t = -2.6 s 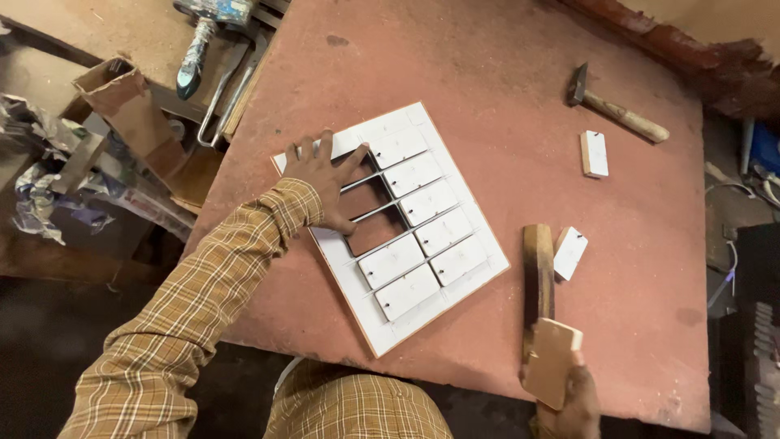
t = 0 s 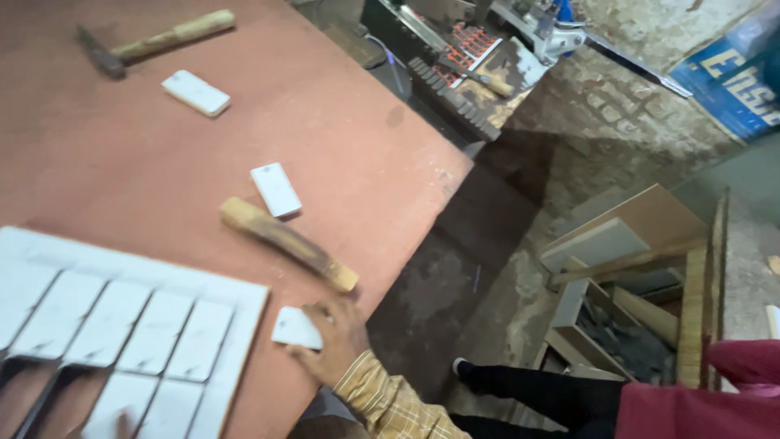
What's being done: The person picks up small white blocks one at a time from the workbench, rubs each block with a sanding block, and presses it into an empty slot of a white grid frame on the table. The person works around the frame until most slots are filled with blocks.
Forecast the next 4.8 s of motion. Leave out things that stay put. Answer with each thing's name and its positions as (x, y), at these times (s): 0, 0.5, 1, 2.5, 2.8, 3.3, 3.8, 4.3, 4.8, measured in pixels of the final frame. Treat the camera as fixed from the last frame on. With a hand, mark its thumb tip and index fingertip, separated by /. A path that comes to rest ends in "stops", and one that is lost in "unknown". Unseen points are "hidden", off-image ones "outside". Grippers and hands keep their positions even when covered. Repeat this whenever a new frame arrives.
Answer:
white grid frame: (104, 360) (60, 376) (41, 396) (94, 391) stops
wooden stick: (289, 244) (289, 244) (289, 244) (289, 244) (289, 244) (289, 244) (289, 244) (301, 243) (242, 380)
small white block: (300, 328) (306, 325) (218, 351) (76, 419) (84, 416) (87, 402) stops
right hand: (289, 352)/(304, 309) (300, 343)/(316, 305) (203, 382)/(217, 330) (106, 438)/(46, 423) (115, 432)/(55, 421) outside outside (307, 263)/(309, 258) (252, 428)/(235, 392)

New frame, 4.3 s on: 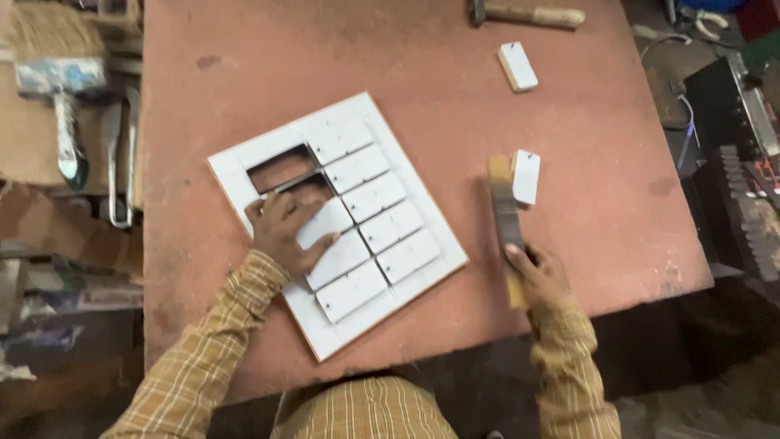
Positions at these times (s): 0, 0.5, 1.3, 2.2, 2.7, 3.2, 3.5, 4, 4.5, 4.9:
white grid frame: (339, 222) (339, 222) (339, 222) (339, 222) (339, 222) (339, 222) (339, 222) (335, 225) (332, 232) (350, 246)
wooden stick: (507, 232) (410, 294) (390, 296) (385, 298) (412, 275) (362, 271) (368, 269) (473, 211) stops
left hand: (336, 237)/(321, 205) (339, 237)/(322, 205) (339, 240)/(323, 208) (336, 239)/(319, 208) (332, 234)/(315, 197) (281, 201)/(250, 159) (284, 201)/(259, 160) (287, 190)/(282, 174) (324, 266)/(282, 223) (352, 284)/(299, 245)
right hand: (506, 250)/(503, 248) (401, 333)/(398, 298) (397, 315)/(407, 271) (403, 318)/(408, 273) (411, 314)/(434, 261) (381, 304)/(386, 256) (392, 303)/(401, 258) (500, 235)/(506, 219) (516, 180)/(546, 147) (489, 63)/(529, 44)

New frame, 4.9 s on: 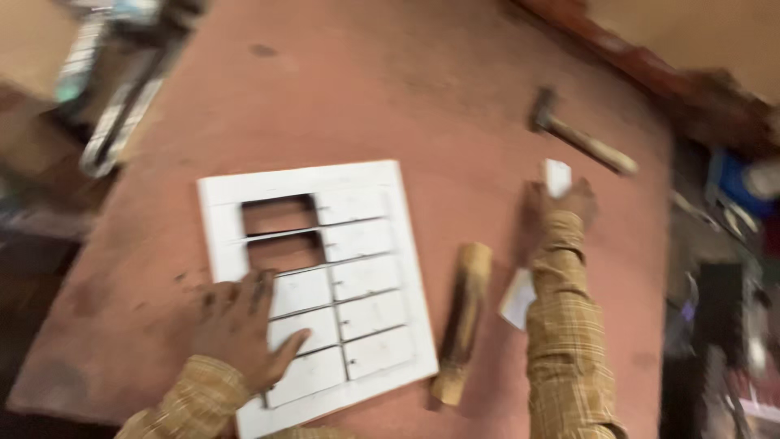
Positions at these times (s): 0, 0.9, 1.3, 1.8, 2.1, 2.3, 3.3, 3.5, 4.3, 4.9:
wooden stick: (462, 323) (462, 323) (462, 323) (462, 323) (462, 323) (462, 323) (372, 355) (360, 356) (374, 348) (343, 355)
small white block: (557, 179) (287, 248) (280, 249) (290, 250) stops
left hand: (303, 333)/(269, 268) (282, 348)/(249, 273) (279, 374)/(250, 290) (282, 376)/(258, 288) (272, 321)/(255, 266) (277, 279)/(262, 232) (306, 257)/(293, 233) (302, 259)/(288, 238) (294, 259)/(291, 229) (293, 259)/(283, 235)
right hand: (532, 171)/(576, 171) (299, 264)/(275, 234) (300, 265)/(275, 234) (311, 269)/(293, 234) (311, 270)/(314, 216) (385, 277)/(430, 240) (373, 377)/(375, 331) (371, 371)/(374, 324) (369, 373)/(377, 322) (343, 385)/(369, 328)

